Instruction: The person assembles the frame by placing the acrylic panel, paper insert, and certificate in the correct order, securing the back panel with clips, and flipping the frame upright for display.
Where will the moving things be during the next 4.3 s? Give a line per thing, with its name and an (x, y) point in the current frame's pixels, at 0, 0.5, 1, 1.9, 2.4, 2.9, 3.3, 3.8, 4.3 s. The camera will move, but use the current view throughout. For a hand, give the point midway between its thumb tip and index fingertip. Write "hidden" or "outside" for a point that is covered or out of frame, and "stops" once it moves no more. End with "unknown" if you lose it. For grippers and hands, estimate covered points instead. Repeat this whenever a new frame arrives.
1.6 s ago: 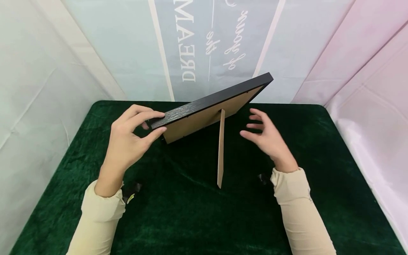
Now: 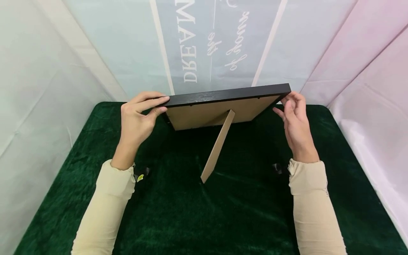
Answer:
black picture frame with certificate: (221, 109) (224, 109) (226, 110) (227, 109) (227, 105) (229, 107) (230, 108) (227, 117) (225, 117)
left hand: (168, 103) (168, 94) (171, 89) (203, 153) (192, 137) (188, 135) (187, 135) (183, 130) (182, 130)
right hand: (292, 94) (292, 94) (297, 100) (294, 103) (286, 112) (284, 120) (285, 132) (263, 151) (263, 154)

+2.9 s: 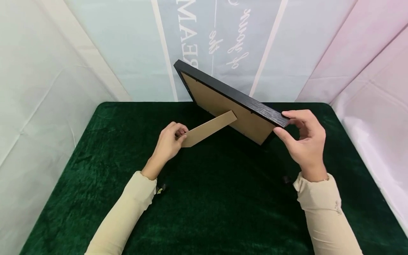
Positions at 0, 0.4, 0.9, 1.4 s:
black picture frame with certificate: (229, 105) (231, 106) (228, 115) (226, 115)
left hand: (190, 134) (189, 134) (185, 129) (183, 128)
right hand: (284, 119) (285, 130) (263, 149) (262, 152)

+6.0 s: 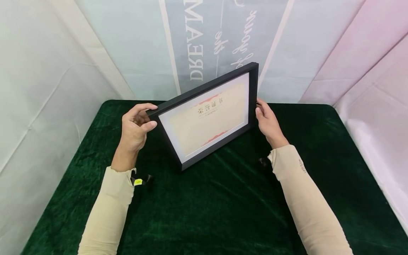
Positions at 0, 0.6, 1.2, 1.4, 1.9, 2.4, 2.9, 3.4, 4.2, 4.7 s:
black picture frame with certificate: (208, 118) (214, 118) (224, 120) (226, 118) (227, 116) (225, 112) stops
left hand: (158, 113) (162, 109) (170, 105) (171, 101) (172, 89) (172, 79) (171, 85) (171, 102) (171, 109) (171, 109)
right hand: (259, 101) (267, 104) (278, 110) (281, 112) (283, 118) (281, 119) (282, 118) (285, 116) stops

